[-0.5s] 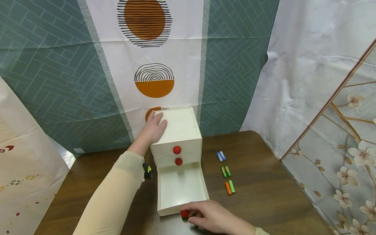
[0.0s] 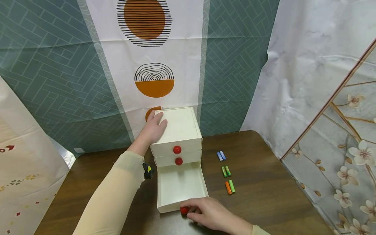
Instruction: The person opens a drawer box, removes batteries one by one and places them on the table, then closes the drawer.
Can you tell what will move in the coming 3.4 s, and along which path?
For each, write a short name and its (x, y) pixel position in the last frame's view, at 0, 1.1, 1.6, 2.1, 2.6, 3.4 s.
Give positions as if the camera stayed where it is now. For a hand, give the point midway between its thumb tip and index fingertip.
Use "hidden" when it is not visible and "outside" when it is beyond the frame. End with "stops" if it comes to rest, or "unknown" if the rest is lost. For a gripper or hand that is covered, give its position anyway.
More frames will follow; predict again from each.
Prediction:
white drawer with red knob: (182, 189) (180, 181) (180, 180) (179, 180) (179, 179) (179, 172)
right hand: (182, 213) (178, 196) (178, 195) (177, 195) (177, 194) (177, 177)

